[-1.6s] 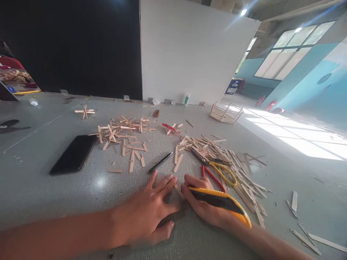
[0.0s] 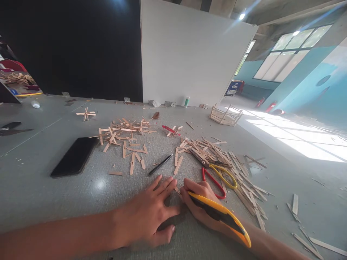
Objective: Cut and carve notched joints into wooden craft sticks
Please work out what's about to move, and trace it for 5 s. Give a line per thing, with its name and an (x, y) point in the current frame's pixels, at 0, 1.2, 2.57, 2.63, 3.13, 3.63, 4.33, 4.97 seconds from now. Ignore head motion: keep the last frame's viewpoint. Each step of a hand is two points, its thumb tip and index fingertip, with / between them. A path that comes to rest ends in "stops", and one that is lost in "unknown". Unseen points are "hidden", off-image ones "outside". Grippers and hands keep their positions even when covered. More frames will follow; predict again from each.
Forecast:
yellow utility knife: (220, 213) (215, 197) (216, 196) (216, 197) (217, 205) (220, 209) (225, 217) (214, 210)
craft stick with notch markings: (178, 192) (178, 192) (179, 192) (179, 192) (177, 191) (178, 191) (171, 193) (173, 175)
left hand: (174, 232)/(179, 211) (174, 231)/(178, 211) (176, 232)/(180, 210) (176, 232)/(179, 211) (176, 233)/(178, 212) (175, 232)/(178, 211) (160, 188)/(157, 197) (156, 177)/(157, 184)

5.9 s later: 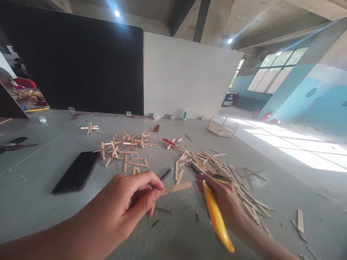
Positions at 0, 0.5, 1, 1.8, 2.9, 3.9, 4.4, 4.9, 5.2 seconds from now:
yellow utility knife: (216, 215) (221, 195) (224, 184) (245, 202) (261, 196) stops
craft stick with notch markings: (171, 190) (167, 219) (170, 215) (171, 210) (172, 212) (173, 221) (170, 220) stops
slim metal file: hidden hidden hidden hidden (195, 189) (194, 186) (180, 214) (176, 218) (176, 219)
red-handled scissors: (210, 190) (210, 190) (210, 190) (210, 190) (214, 183) (234, 189) stops
left hand: (160, 191)/(159, 202) (159, 214)/(154, 223) (166, 213)/(161, 220) (169, 210)/(161, 215) (169, 211)/(162, 215) (168, 218)/(160, 220) (165, 218)/(160, 222) (166, 217)/(158, 223) (166, 214)/(156, 222)

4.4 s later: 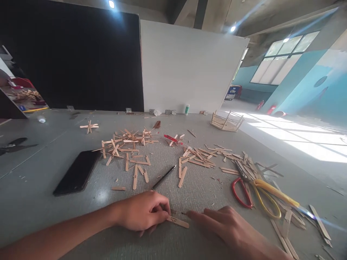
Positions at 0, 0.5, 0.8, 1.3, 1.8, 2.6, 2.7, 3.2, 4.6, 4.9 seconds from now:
craft stick with notch markings: (175, 220) (176, 219) (175, 219) (177, 219) (177, 218) (178, 213) (177, 213) (178, 212) (176, 210) (176, 210)
slim metal file: (185, 214) (181, 218) (181, 219) (186, 223) (183, 221) (184, 217) (182, 216) (183, 211) (182, 210) (184, 217)
left hand: (169, 219)/(165, 222) (171, 217)/(162, 224) (171, 215)/(161, 223) (174, 216)/(162, 230) (174, 216)/(164, 229) (174, 211)/(166, 225) (174, 211)/(167, 225) (174, 210)/(162, 225) stops
right hand: (206, 225)/(188, 212) (203, 231)/(187, 216) (202, 231)/(186, 217) (212, 239)/(191, 218) (203, 231)/(188, 217) (205, 223)/(186, 209) (204, 231)/(186, 215) (200, 218)/(187, 209) (200, 219)/(188, 212) (194, 235)/(184, 219)

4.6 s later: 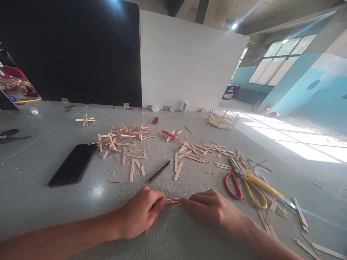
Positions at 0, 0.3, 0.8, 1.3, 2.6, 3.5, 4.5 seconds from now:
craft stick with notch markings: (171, 201) (171, 201) (171, 197) (171, 196) (170, 195) stops
slim metal file: (177, 201) (178, 207) (176, 201) (182, 203) (180, 192) (178, 192) (174, 199)
right hand: (193, 208)/(182, 203) (187, 223)/(178, 209) (211, 220)/(178, 205) (203, 222)/(185, 204) (199, 193)/(182, 188) (197, 191)/(181, 191) (198, 209)/(182, 194)

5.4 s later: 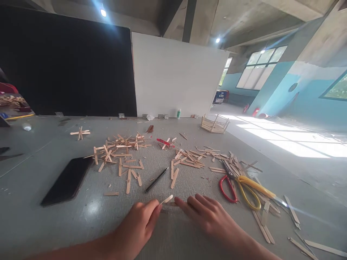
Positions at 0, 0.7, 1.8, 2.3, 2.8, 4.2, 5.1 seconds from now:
craft stick with notch markings: (165, 201) (163, 198) (163, 187) (153, 201) (164, 188) (164, 198) (163, 198)
slim metal file: (172, 204) (179, 206) (177, 198) (165, 210) (177, 199) hidden (180, 217)
left hand: (161, 206)/(154, 223) (156, 195)/(148, 215) (159, 197)/(154, 214) (166, 206)/(160, 225) (162, 199)/(159, 204) (158, 193)/(144, 210) (156, 199)/(149, 215)
right hand: (190, 209)/(178, 197) (200, 221)/(187, 203) (196, 211)/(183, 197) (187, 236)/(172, 209) (199, 220)/(182, 203) unknown

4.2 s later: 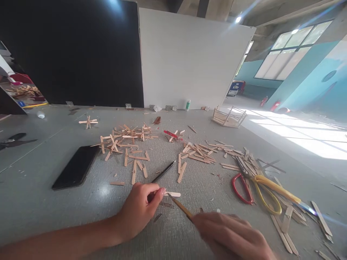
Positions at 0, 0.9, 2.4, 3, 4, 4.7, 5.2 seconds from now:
craft stick with notch markings: (170, 194) (169, 193) (166, 186) stops
slim metal file: hidden (186, 215) (189, 201) (185, 203) (177, 209) stops
left hand: (163, 187)/(149, 203) (161, 193)/(154, 209) (163, 191)/(157, 206) stops

